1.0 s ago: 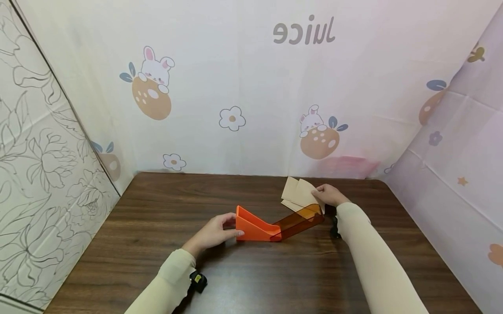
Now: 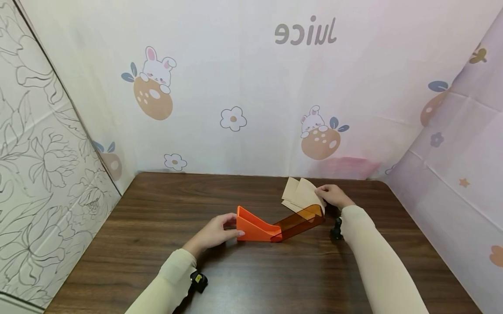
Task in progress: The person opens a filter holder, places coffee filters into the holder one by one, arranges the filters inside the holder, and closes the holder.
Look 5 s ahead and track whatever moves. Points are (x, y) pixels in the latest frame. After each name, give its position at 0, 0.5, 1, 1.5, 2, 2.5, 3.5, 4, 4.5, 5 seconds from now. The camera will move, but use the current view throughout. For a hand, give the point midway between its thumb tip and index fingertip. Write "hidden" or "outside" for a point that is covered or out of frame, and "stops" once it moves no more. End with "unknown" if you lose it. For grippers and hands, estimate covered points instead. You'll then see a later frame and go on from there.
brown paper coffee filter: (307, 195) (306, 194) (303, 193) (301, 193) (300, 194) (296, 194) (286, 196) (281, 194) (276, 197) (271, 204)
right hand: (324, 191) (323, 189) (321, 188) (320, 188) (320, 188) (317, 188) (306, 189) (302, 187) (297, 190) (290, 196)

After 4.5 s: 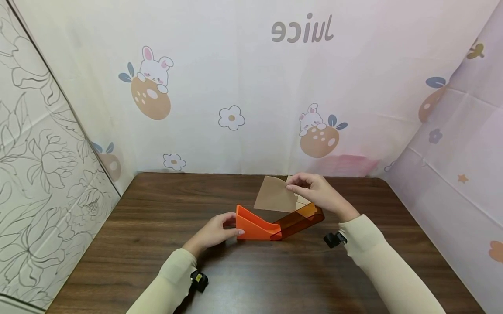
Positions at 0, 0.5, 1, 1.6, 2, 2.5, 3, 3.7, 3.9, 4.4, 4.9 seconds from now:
brown paper coffee filter: (275, 195) (270, 202) (266, 206) (264, 214) (262, 217) (261, 220) (259, 221) stops
right hand: (296, 188) (288, 194) (285, 199) (280, 207) (278, 210) (275, 214) (273, 218) stops

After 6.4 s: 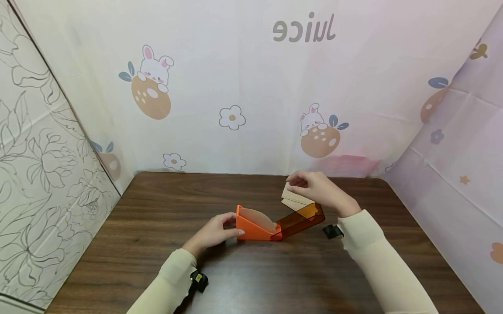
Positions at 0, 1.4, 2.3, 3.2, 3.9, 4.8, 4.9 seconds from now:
right hand: (296, 187) (312, 189) (315, 190) (315, 191) (314, 194) (317, 190) (317, 189)

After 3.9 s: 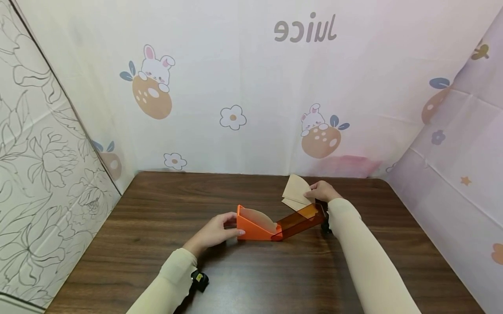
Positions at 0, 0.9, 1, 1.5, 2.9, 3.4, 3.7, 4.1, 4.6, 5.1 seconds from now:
brown paper coffee filter: (298, 190) (298, 190) (298, 189) (299, 189) (298, 187) (295, 186) (294, 185) (291, 183) (289, 182) (286, 180)
right hand: (315, 195) (318, 190) (318, 189) (319, 189) (318, 185) (316, 184) (315, 183) (314, 182) stops

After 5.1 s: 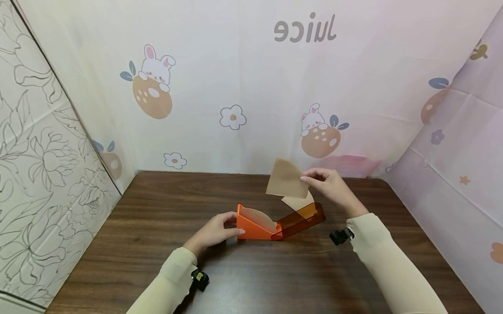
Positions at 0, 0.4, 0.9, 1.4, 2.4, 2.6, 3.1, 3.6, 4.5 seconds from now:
brown paper coffee filter: (286, 180) (281, 187) (275, 195) (269, 202) (264, 210) (262, 213) (261, 217) (260, 220) (259, 220)
right hand: (310, 179) (305, 184) (299, 191) (291, 198) (281, 206) (280, 209) (280, 216) (279, 220) (279, 224)

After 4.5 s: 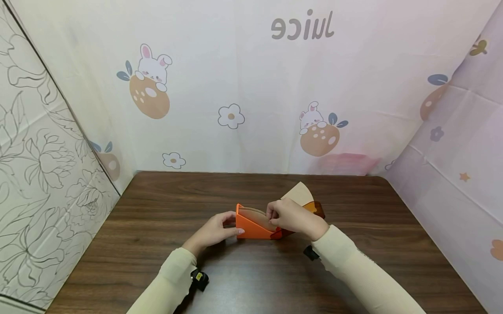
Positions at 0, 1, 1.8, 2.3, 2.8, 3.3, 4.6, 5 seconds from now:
right hand: (278, 223) (282, 211) (296, 195) (303, 190) (309, 191) (313, 194) stops

